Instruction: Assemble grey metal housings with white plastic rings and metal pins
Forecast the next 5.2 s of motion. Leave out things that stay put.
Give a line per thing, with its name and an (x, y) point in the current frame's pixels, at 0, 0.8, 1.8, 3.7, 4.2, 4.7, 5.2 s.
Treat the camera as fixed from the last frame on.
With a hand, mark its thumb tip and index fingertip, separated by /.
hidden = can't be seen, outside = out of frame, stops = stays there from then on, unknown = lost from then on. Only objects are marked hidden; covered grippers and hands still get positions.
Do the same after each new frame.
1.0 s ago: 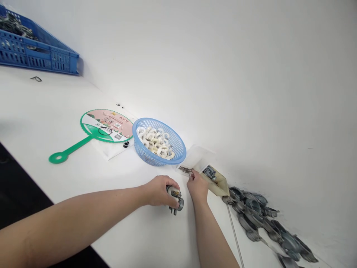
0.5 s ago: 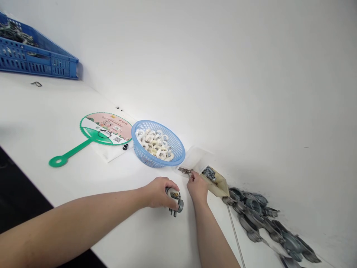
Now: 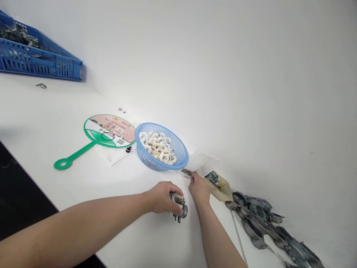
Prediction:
grey metal housing with white ring: (178, 206) (177, 204) (177, 206) (177, 206) (177, 206) (175, 206) (171, 207)
clear plastic bag: (201, 165) (200, 165) (202, 184) (197, 170) (192, 174) (248, 225) (215, 229)
bunch of small metal pins: (188, 173) (184, 180) (186, 186) stops
left hand: (183, 216)/(182, 197) (182, 215)/(181, 196) (181, 215)/(180, 198) (180, 216)/(180, 198) (180, 216)/(181, 199) (179, 216)/(179, 199) (175, 215)/(175, 198)
right hand: (193, 179)/(191, 174) (192, 179)/(189, 174) (188, 177)/(192, 174) (209, 158)/(211, 151) (193, 154)/(193, 151) (243, 199)/(240, 194) (232, 235)/(235, 226)

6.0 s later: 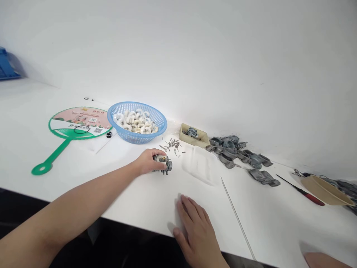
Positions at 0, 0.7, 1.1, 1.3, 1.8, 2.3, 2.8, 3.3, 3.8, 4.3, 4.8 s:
single metal pin: hidden hidden (179, 226) (183, 171) (169, 163) stops

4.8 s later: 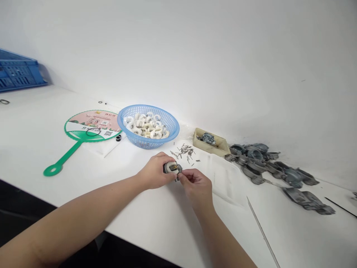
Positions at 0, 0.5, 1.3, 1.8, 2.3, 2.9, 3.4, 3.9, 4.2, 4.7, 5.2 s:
right hand: (178, 173)/(180, 174) (180, 177)/(180, 179) (178, 176)/(180, 178) (178, 177)/(179, 178) (178, 176)/(179, 178) (176, 177)/(176, 171) (176, 176)/(175, 171) (176, 178)/(175, 171) stops

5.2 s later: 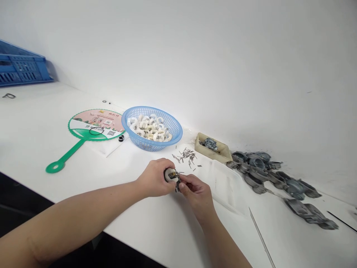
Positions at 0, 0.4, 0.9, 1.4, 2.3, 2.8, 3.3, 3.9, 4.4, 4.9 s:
right hand: (179, 184)/(177, 175) (179, 183)/(176, 176) (180, 182)/(180, 188) (181, 182)/(181, 189) (182, 182)/(183, 189) (181, 181)/(182, 189) (181, 182)/(181, 189) (184, 184)/(184, 192) stops

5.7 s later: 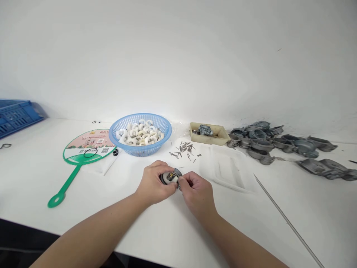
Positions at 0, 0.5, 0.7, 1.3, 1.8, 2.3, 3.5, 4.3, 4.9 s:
left hand: (173, 183)/(176, 172) (172, 181)/(170, 164) (172, 181)/(171, 167) (171, 181)/(171, 172) (171, 182)/(173, 173) (172, 180)/(175, 172) (174, 183)/(180, 181) (177, 185)/(175, 172) (175, 184)/(175, 172)

